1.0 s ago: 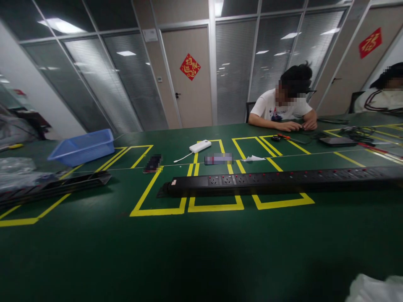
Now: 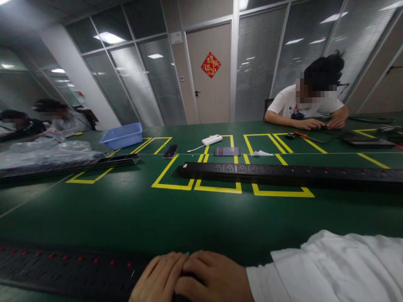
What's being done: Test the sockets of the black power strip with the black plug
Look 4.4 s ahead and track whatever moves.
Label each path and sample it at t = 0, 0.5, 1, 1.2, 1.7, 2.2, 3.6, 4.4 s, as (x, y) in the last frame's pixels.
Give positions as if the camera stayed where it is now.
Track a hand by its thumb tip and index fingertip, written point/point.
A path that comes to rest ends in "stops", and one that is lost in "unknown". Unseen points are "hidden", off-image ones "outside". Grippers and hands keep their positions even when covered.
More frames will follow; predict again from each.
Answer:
black plug with cable: (181, 296) outside outside outside outside outside outside (184, 297)
right hand: outside/(175, 288) outside/(177, 297) outside outside outside/(173, 301) outside outside outside/(177, 294)

